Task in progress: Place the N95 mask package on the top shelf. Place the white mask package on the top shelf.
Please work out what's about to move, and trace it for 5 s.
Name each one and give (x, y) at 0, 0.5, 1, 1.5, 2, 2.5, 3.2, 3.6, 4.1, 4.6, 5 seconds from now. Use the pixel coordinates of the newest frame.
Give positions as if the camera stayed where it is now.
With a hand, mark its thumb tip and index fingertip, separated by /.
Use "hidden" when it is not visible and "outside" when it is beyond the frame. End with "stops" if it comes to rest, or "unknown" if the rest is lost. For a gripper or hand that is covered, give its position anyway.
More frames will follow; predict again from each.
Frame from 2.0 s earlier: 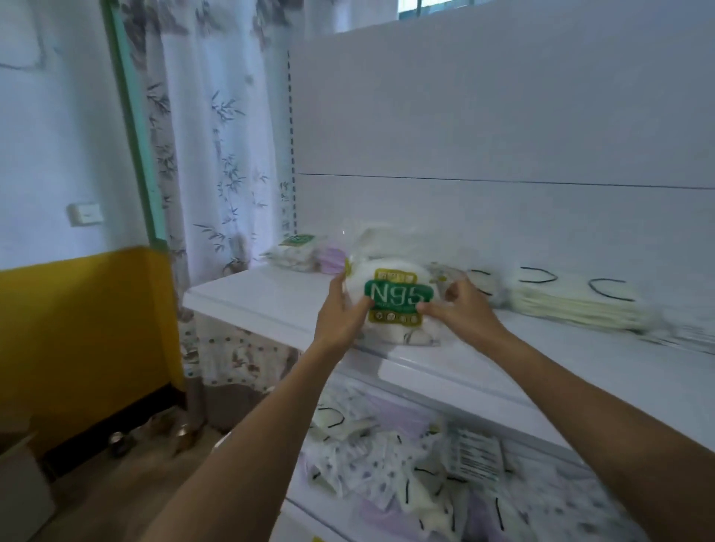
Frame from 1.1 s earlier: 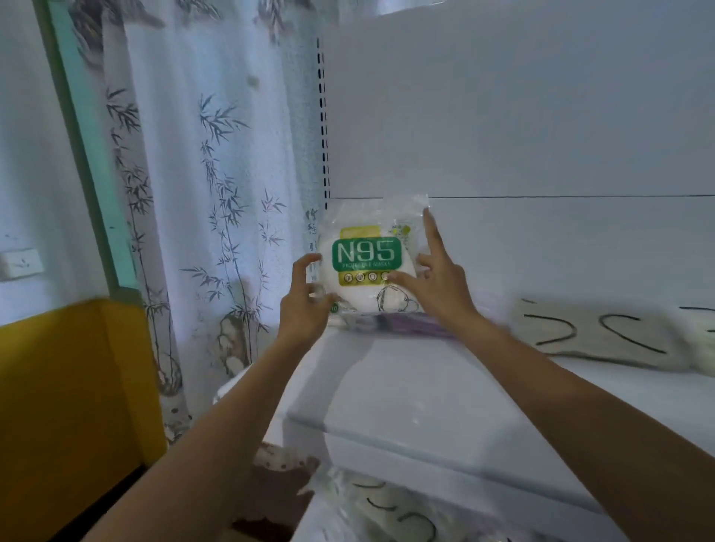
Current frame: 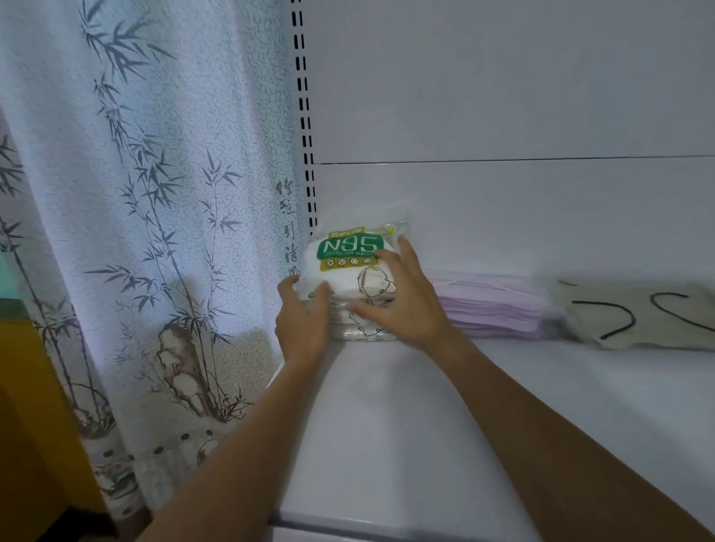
N95 mask package: (355, 253) (358, 252) (356, 253) (400, 288) stops
white mask packs with black ear loops: (403, 508) (403, 508) (403, 508) (403, 508) (403, 508) (403, 508) (405, 512) outside outside outside outside
left hand: (321, 282)/(299, 273) (338, 287)/(312, 263) (350, 327)/(337, 289) outside/(410, 486) outside outside (387, 522)/(362, 502) outside outside outside outside
right hand: (348, 303)/(375, 248) (364, 277)/(385, 248) (377, 257)/(394, 225) (524, 450)/(514, 365) outside outside (440, 539)/(439, 517) outside outside outside outside

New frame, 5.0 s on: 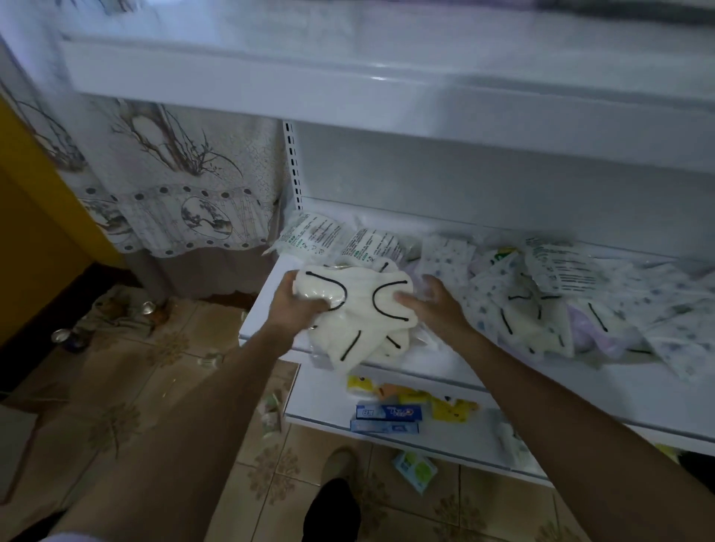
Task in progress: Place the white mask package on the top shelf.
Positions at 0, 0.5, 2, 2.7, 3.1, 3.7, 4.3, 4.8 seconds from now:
white mask packs with black ear loops: (357, 302) (210, 250) outside outside hidden hidden hidden outside
left hand: (334, 304)/(317, 279) (110, 261)/(60, 156) outside outside outside unknown
right hand: (394, 295)/(417, 277) (339, 253)/(327, 237) outside outside unknown

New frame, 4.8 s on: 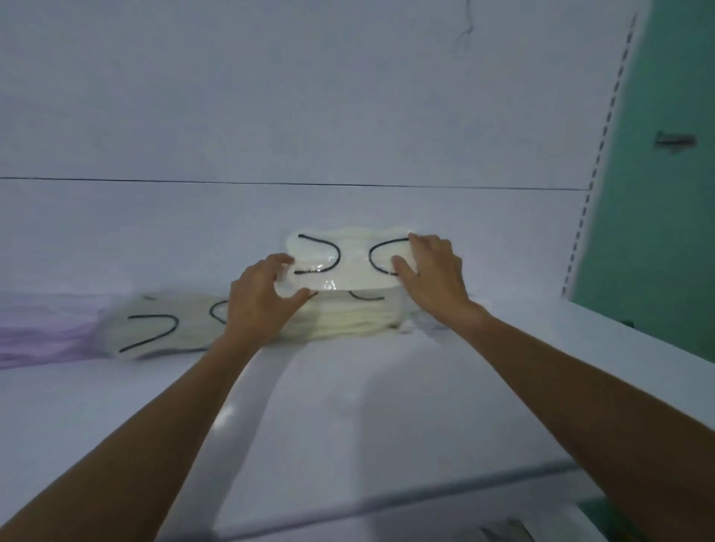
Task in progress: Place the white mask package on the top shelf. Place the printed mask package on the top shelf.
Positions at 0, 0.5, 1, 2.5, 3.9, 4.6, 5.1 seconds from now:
white mask packs with black ear loops: (353, 259) (339, 285) (356, 313) hidden hidden hidden hidden
left hand: (307, 292)/(290, 264) (308, 306)/(288, 284) (320, 385)/(308, 359) outside outside outside outside
right hand: (396, 255)/(410, 236) (368, 278)/(382, 274) (424, 355)/(424, 319) outside outside outside/(395, 532) outside

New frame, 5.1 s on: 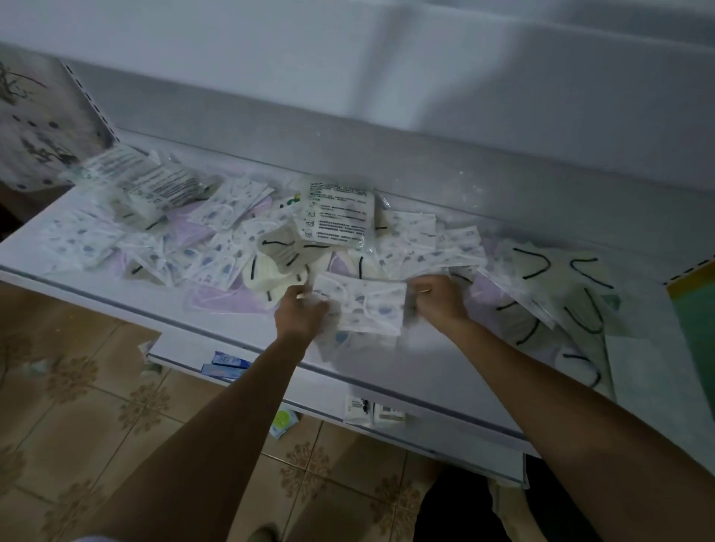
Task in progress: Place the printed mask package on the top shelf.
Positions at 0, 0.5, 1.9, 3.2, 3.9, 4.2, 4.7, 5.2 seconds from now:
printed mask packs: (360, 307) (319, 313) (335, 314) (320, 334) (300, 355) (117, 317) hidden outside
left hand: (327, 296)/(309, 288) (272, 309)/(267, 295) (309, 322)/(282, 309) (283, 301)/(287, 308) (265, 329)/(265, 318) (30, 305)/(24, 296) unknown
right hand: (423, 297)/(407, 299) (396, 296)/(389, 239) (439, 274)/(428, 263) (359, 298)/(343, 262) (347, 340)/(351, 328) (180, 342)/(240, 276) unknown

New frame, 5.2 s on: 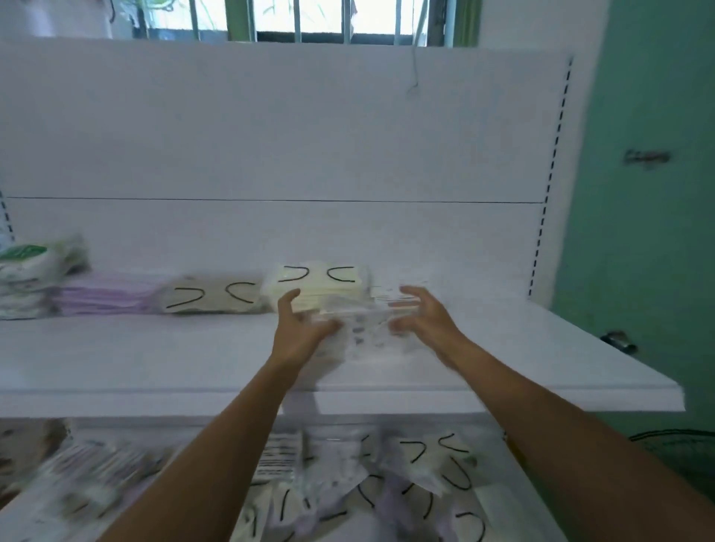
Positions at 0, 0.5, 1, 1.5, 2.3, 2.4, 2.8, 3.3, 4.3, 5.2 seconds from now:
printed mask packs: (365, 326) (361, 320) (359, 318) (365, 308) (404, 269) (405, 278) (400, 281) stops
left hand: (346, 322)/(305, 291) (343, 314)/(320, 312) (320, 333)/(315, 328) (327, 315)/(328, 299) (388, 289)/(378, 274) (391, 294)/(379, 285) (378, 299)/(370, 283) (388, 306)/(383, 295) (401, 318)/(397, 311) (378, 303)/(374, 302)
right hand: (388, 329)/(396, 291) (389, 305)/(404, 298) (402, 323)/(406, 323) (409, 302)/(407, 275) (425, 268)/(435, 252) (416, 284)/(434, 261) (413, 293)/(438, 261) (412, 315)/(431, 272) (435, 303)/(435, 276) (425, 302)/(449, 271)

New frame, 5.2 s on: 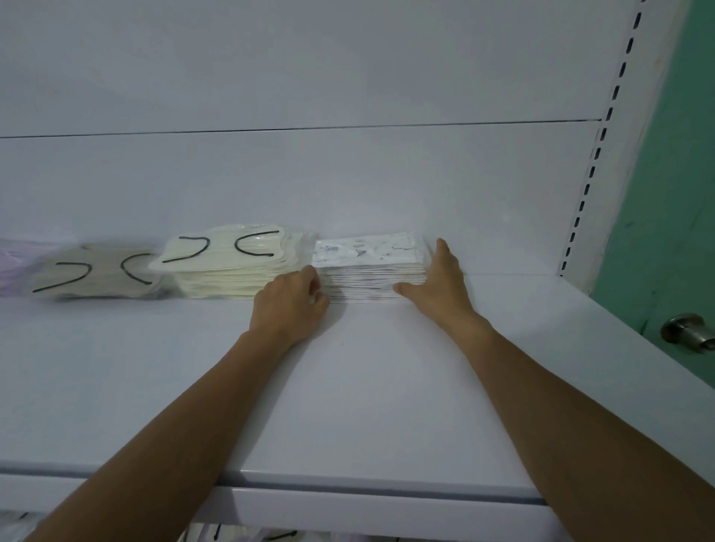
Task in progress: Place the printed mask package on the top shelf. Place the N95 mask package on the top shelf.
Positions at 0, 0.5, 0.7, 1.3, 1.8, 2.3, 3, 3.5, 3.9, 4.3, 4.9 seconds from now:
N95 mask package: (226, 454) (226, 454) (226, 454) (226, 454) (226, 454) (226, 454) (226, 454) (226, 454) (226, 454) (222, 451) (192, 488)
left hand: (319, 288)/(314, 285) (322, 295)/(317, 294) (330, 302)/(324, 287) (339, 302)/(330, 280) (331, 283)/(324, 258) (195, 372)/(195, 352) outside outside outside outside (140, 522)/outside
right hand: (393, 285)/(436, 236) (424, 290)/(431, 262) (420, 292)/(427, 257) (401, 259)/(410, 244) (405, 244)/(421, 213) (297, 305)/(294, 258) outside outside (191, 530)/(208, 479) (217, 466)/(227, 453) (204, 506)/(213, 491)

